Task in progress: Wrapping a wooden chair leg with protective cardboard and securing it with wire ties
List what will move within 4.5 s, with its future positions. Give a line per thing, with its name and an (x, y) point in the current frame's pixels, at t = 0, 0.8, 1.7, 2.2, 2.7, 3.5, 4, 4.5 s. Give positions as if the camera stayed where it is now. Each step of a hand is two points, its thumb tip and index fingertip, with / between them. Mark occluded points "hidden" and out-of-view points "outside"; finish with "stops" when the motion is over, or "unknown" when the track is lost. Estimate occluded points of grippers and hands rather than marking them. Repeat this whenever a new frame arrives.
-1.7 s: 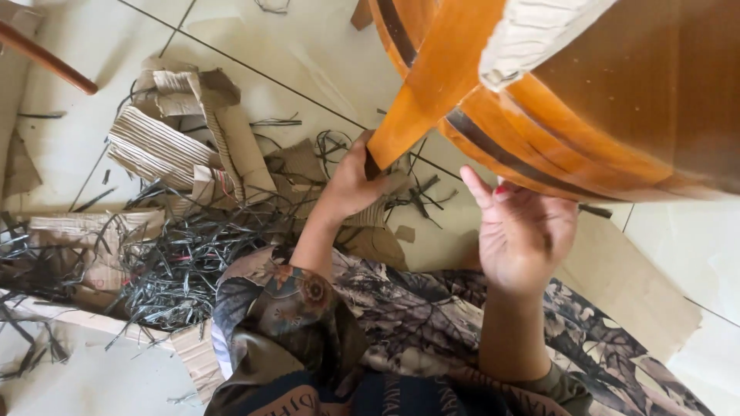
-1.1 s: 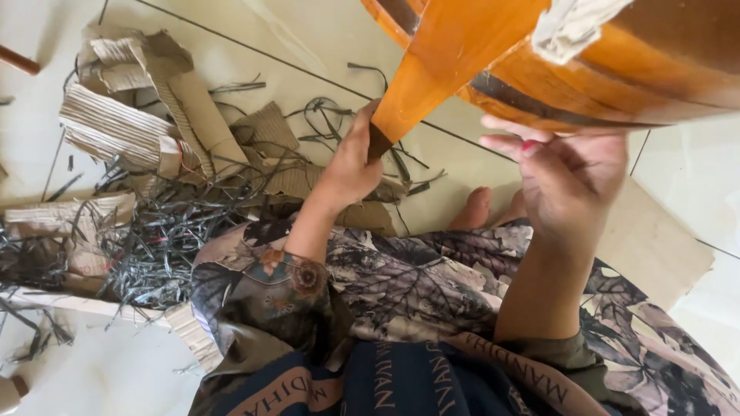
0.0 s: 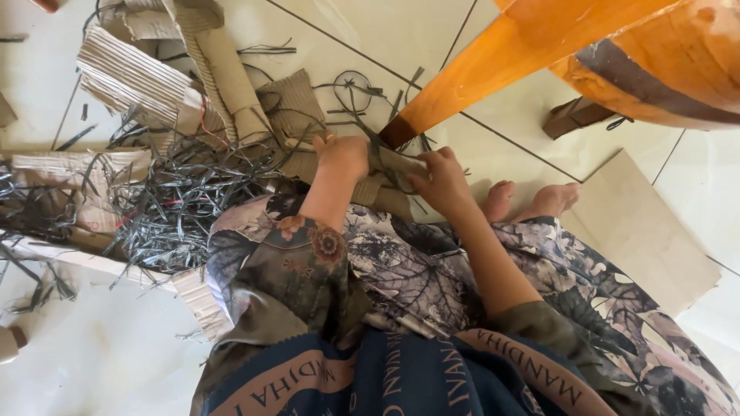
orange varnished wooden chair: (619, 46) (619, 46) outside outside (343, 10) (313, 62) (353, 82) (353, 82)
brown cardboard wrapping piece: (391, 171) (424, 195) (630, 218) (585, 238) (401, 295) (254, 303) (306, 278) (254, 297)
left hand: (351, 160)/(360, 161) (427, 163)/(429, 150) outside (225, 88)/(247, 43) (162, 162)/(171, 104) (156, 176)/(149, 126) (352, 238)/(313, 178) (333, 249)/(307, 222)
right hand: (418, 177)/(420, 164) (402, 197)/(430, 139) (572, 134)/(641, 180) (484, 114)/(552, 132) (415, 142)/(481, 148) (358, 157)/(418, 142) (382, 225)/(386, 203) (369, 208)/(388, 195)

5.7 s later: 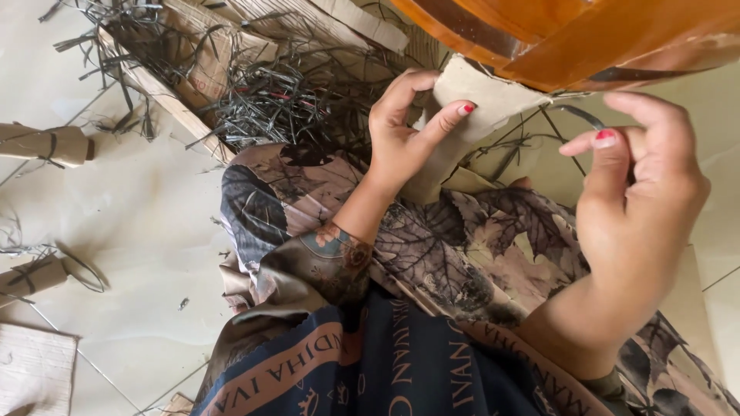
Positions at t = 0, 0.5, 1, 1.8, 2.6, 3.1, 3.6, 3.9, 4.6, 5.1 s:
brown cardboard wrapping piece: (468, 116) (471, 122) (449, 146) (473, 116) (490, 98) (484, 107) (498, 106) (488, 106) (459, 126) (459, 126)
dark gray tie strip: (578, 114) (534, 103) (528, 106) (519, 112) (457, 173) (461, 141) (494, 112) (485, 110) (473, 104) (468, 115)
left hand: (466, 110)/(449, 85) (466, 112)/(445, 85) (479, 122)/(466, 42) (502, 132)/(513, 122) (490, 132)/(485, 139) (487, 130)/(490, 126) (488, 107)/(488, 93) (478, 96)/(469, 77) (471, 135)/(467, 119) (447, 127)/(439, 126)
right hand: (612, 139)/(619, 100) (550, 105)/(560, 99) (480, 117)/(512, 89) (527, 113)/(547, 109) (479, 121)/(492, 116) (488, 134)/(504, 135) (490, 118)/(489, 117) (496, 113)/(490, 110) (485, 127)/(495, 119) (465, 133)/(492, 132)

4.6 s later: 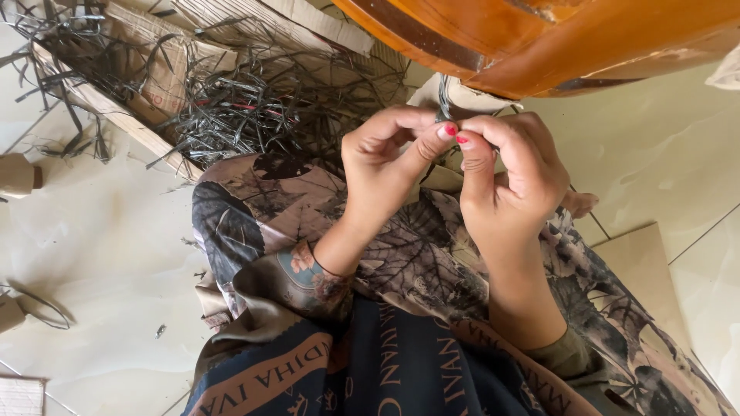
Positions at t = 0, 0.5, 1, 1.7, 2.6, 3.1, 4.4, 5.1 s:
dark gray tie strip: (445, 106) (439, 118) (448, 108) (431, 134) (435, 108) (431, 106) (459, 108) (459, 108)
left hand: (446, 138)/(441, 122) (422, 132)/(414, 131) (410, 80)/(408, 82) (448, 134)/(449, 119) (437, 122)/(409, 91) (437, 121)/(372, 62) (305, 78)/(285, 38) (233, 108)/(247, 77)
right hand: (460, 130)/(469, 122) (441, 137)/(467, 135) (489, 118)/(507, 130) (418, 138)/(447, 131) (460, 117)/(453, 109) (463, 121)/(451, 113) (419, 187)/(417, 169) (327, 152)/(321, 136)

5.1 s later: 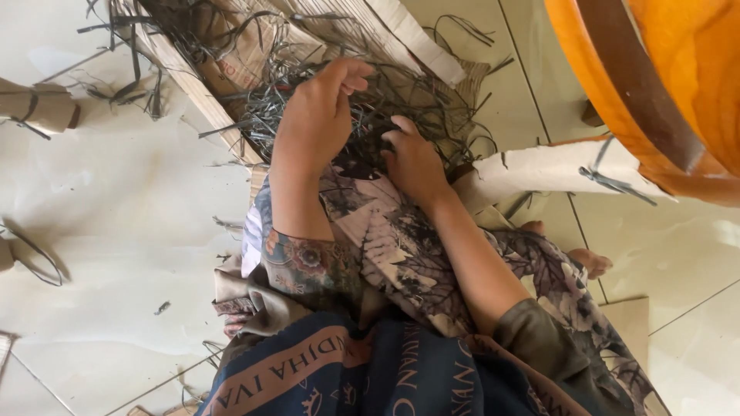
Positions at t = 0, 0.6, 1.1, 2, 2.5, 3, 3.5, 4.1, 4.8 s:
dark gray tie strip: hidden (444, 145) (528, 178) (506, 105) (491, 130) (594, 209) (557, 200) (552, 176) (535, 158)
left hand: (338, 96)/(364, 71) (427, 130)/(433, 150) (474, 139)/(458, 136) (519, 101)/(544, 101) (511, 164)/(505, 166) (576, 203)/(590, 186) (547, 205)/(558, 194) (564, 175)/(570, 169) (530, 191)/(538, 187)
right hand: (390, 156)/(387, 139) (447, 159)/(449, 141) (587, 226)/(589, 213) (574, 166)/(568, 151) (569, 169)/(566, 176) (557, 219)/(557, 227) (558, 211)/(570, 205) (557, 188)/(542, 188) (545, 196)/(544, 197)

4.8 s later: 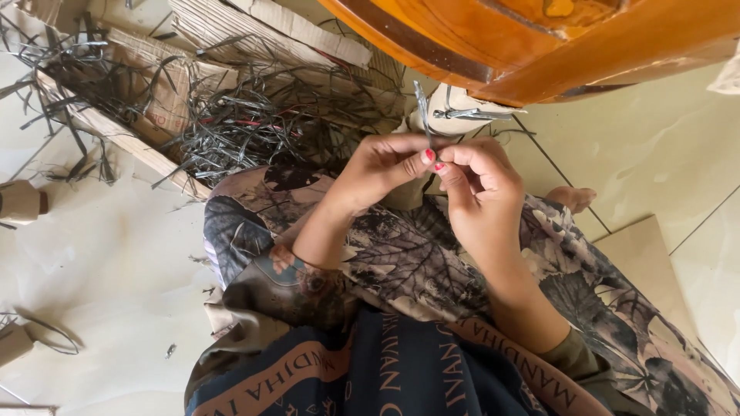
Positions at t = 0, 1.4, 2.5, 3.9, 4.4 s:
dark gray tie strip: (424, 121) (424, 119) (444, 125) (416, 100) (427, 120)
left hand: (431, 155)/(443, 148) (380, 53)/(392, 81) (437, 132)/(430, 118) (421, 117)/(415, 109) (419, 131)/(387, 119)
right hand: (445, 156)/(443, 158) (435, 171)/(443, 176) (427, 164)/(445, 191) (436, 120)/(423, 122) (441, 123)/(428, 121)

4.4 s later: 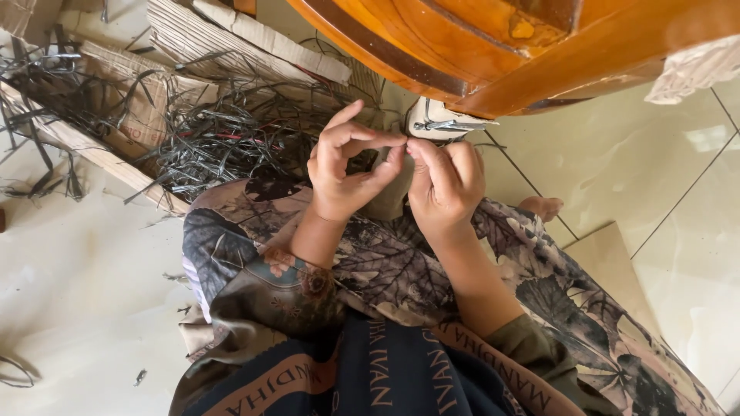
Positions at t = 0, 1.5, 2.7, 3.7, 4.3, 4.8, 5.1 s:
dark gray tie strip: (405, 136) (436, 147) stops
dark gray tie strip: hidden hidden (298, 98) (457, 152) (484, 113) (379, 124) (351, 124)
left hand: (398, 147)/(369, 137) (367, 215)/(360, 201) (379, 235)/(366, 232) (424, 259)/(396, 254) (401, 153)/(405, 140) (400, 135)/(395, 111) (400, 143)/(399, 135)
right hand: (419, 140)/(407, 138) (376, 187)/(368, 183) (325, 120)/(312, 109) (504, 172)/(502, 164) (514, 120)/(515, 107) (454, 117)/(457, 123) (447, 122)/(454, 139)

